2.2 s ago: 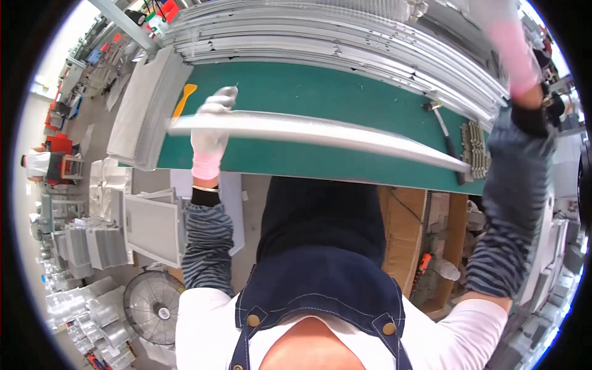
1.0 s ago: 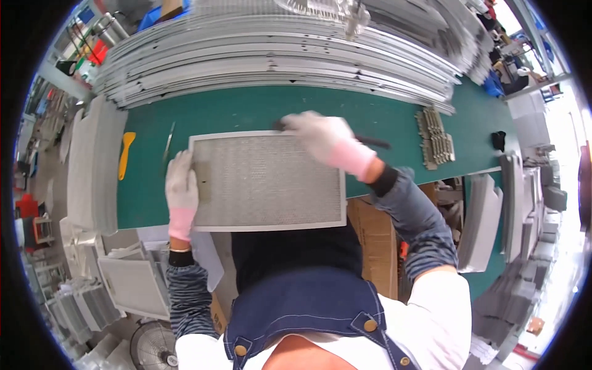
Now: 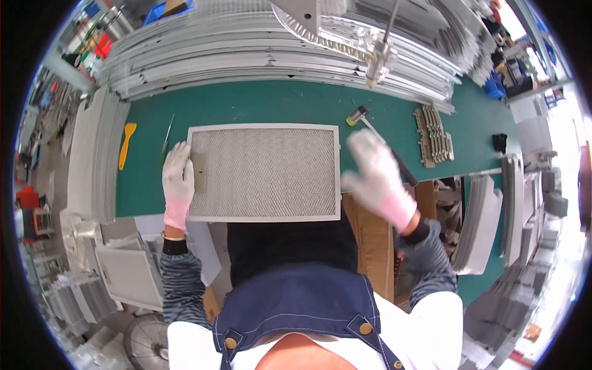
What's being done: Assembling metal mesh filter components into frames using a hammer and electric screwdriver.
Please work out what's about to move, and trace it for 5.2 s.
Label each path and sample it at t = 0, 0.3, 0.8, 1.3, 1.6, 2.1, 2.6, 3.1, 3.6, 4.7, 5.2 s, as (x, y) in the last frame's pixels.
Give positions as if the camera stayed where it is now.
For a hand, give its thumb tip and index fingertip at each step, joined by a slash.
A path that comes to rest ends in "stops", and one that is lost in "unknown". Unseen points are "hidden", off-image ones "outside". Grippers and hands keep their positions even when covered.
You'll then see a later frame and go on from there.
framed metal mesh filter: (265, 173) (245, 155) (238, 120) (201, 125) (160, 116) (221, 101) (229, 95) (225, 55) (246, 55) (170, 73) (261, 112)
yellow-tipped hammer with black handle: (381, 141) (381, 141) (381, 141) (381, 141) (381, 141) (407, 157) (390, 138) (367, 115) (450, 48) (499, 70) (452, 151)
left hand: (187, 160)/(188, 145) (168, 151)/(177, 140) (188, 162)/(179, 140) (165, 172)/(153, 153) (293, 196)/(256, 118) (322, 136)/(309, 117) (246, 7)/outside (384, 52)/outside (393, 31)/(367, 9) (133, 66)/(121, 18) (364, 157)/(381, 145)
right hand: (345, 180)/(349, 144) (340, 182)/(326, 171) (316, 72)/(311, 71) (285, 99)/(280, 101) (282, 127)/(280, 141) (359, 122)/(361, 113) (312, 62)/(310, 46) (353, 101)/(351, 89) (433, 60)/(425, 50) (491, 76)/(477, 75) (443, 147)/(433, 147)

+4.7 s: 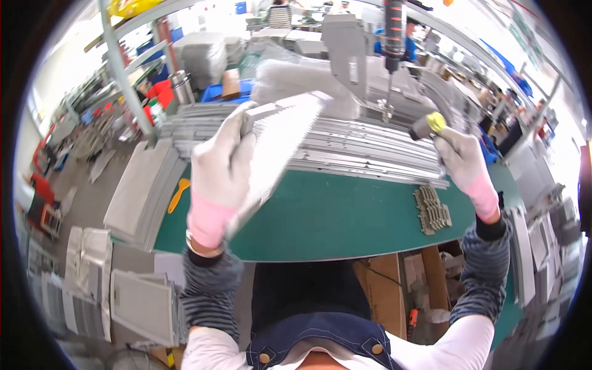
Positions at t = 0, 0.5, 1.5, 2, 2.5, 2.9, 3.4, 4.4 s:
framed metal mesh filter: (273, 148) (304, 184) (291, 193) (278, 232) (350, 217) (312, 180) (302, 180) (301, 174)
yellow-tipped hammer with black handle: (438, 134) (431, 203) (376, 209) (385, 229) stops
orange and black electric screwdriver: (413, 318) (413, 318) (413, 318) (413, 318) (412, 314) (427, 309) (419, 191) (386, 133)
left hand: (253, 137)/(248, 107) (369, 216)/(379, 205) (349, 241)/(337, 226) (308, 293)/(290, 276) (354, 220)/(360, 204) (360, 224)/(363, 212) (364, 222)/(374, 198) (370, 221)/(372, 207)
right hand: (437, 140)/(431, 143) (425, 202)/(419, 205) (376, 210)/(375, 202) (461, 253)/(463, 249) (413, 317)/(415, 318) (417, 318)/(424, 313) (485, 176)/(452, 167) (390, 134)/(373, 134)

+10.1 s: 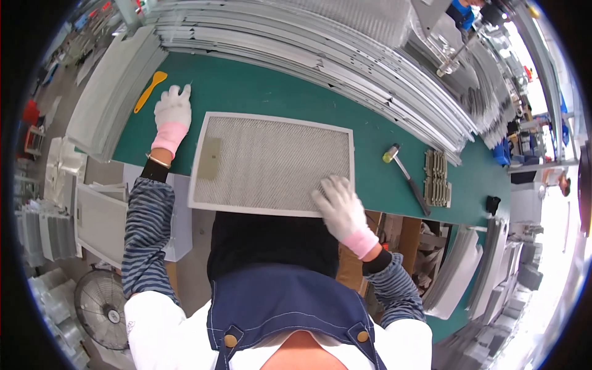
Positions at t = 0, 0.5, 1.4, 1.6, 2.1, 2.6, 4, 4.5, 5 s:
framed metal mesh filter: (273, 165) (422, 122) (287, 139) (284, 140) (284, 140) (284, 140) (412, 79) (102, 232) (94, 222)
small green-handled screwdriver: (188, 88) (191, 102) (201, 92) (244, 72) hidden hidden (170, 103) stops
left hand: (184, 101)/(186, 85) (305, 121)/(309, 110) (200, 105)/(189, 100) (233, 87)/(232, 82) (341, 156)/(347, 147) (337, 193)/(338, 185) (294, 101)/(297, 93) (107, 263)/(106, 268) (102, 65)/(97, 58)
right hand: (329, 209)/(319, 191) (395, 188)/(399, 181) (331, 197)/(357, 167) (357, 164)/(371, 152) (356, 161)/(368, 148) (356, 156)/(365, 143) (394, 190)/(398, 173) (326, 158)/(321, 144) (382, 24)/(385, 18)

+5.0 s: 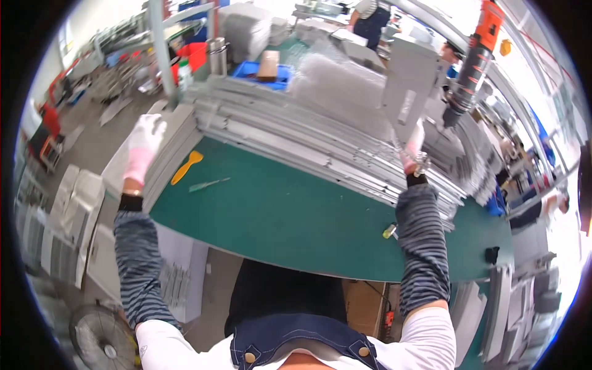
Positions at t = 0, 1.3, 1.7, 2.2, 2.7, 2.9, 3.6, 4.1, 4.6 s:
fine notched mesh sheet: (153, 153) (168, 136) (96, 60) (59, 114) (311, 234) (320, 233) (318, 233) (315, 233) (319, 235)
coarse notched mesh sheet: (342, 92) (364, 87) (423, 93) (528, 177) (427, 189) (328, 237) (321, 241) (307, 230) (317, 235)
left hand: (161, 122)/(156, 113) (198, 106)/(195, 92) (150, 70)/(136, 55) unknown
right hand: (397, 119)/(400, 112) (451, 96)/(445, 87) (445, 84)/(445, 70) (559, 194)/(563, 187) (465, 264)/(476, 245) (359, 251)/(359, 235) (351, 253)/(351, 238) (433, 297)/(435, 287) (461, 346)/(474, 339)

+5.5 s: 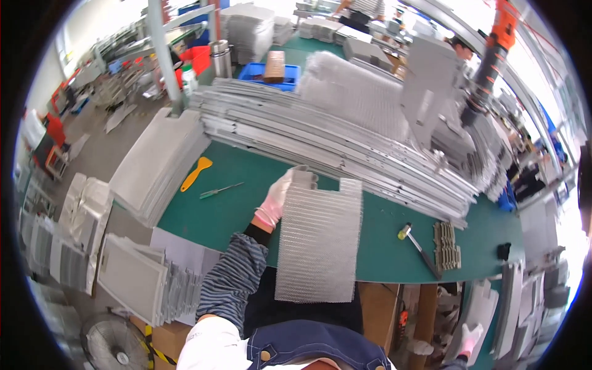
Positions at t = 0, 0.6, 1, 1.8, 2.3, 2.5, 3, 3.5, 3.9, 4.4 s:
fine notched mesh sheet: (319, 240) (315, 240) (311, 240) (304, 243) (321, 241) (319, 240) (318, 240) (292, 222) (295, 224) (309, 198)
coarse notched mesh sheet: (319, 240) (315, 240) (311, 240) (304, 243) (321, 241) (319, 240) (318, 240) (292, 222) (295, 224) (309, 198)
notched mesh sheet: (479, 319) (477, 317) (478, 317) (530, 295) (318, 244) (316, 241) (318, 238) (292, 222) (293, 225) (306, 201)
left hand: (295, 169)/(307, 168) (289, 172)/(297, 168) (288, 168)/(300, 166) (280, 169)/(291, 169) (281, 166)/(304, 168) (281, 165)/(307, 167) (291, 170)/(305, 167) (245, 159)/(258, 143) (264, 150)/(277, 139) (279, 115)/(294, 100)
right hand: (464, 328)/(478, 322) (474, 323)/(482, 318) (457, 333)/(466, 328) (525, 326)/(532, 319) (364, 245)/(366, 231) (356, 242)/(357, 229) (349, 247)/(355, 235) (318, 260)/(325, 240) (331, 252)/(328, 244) (341, 247)/(333, 240)

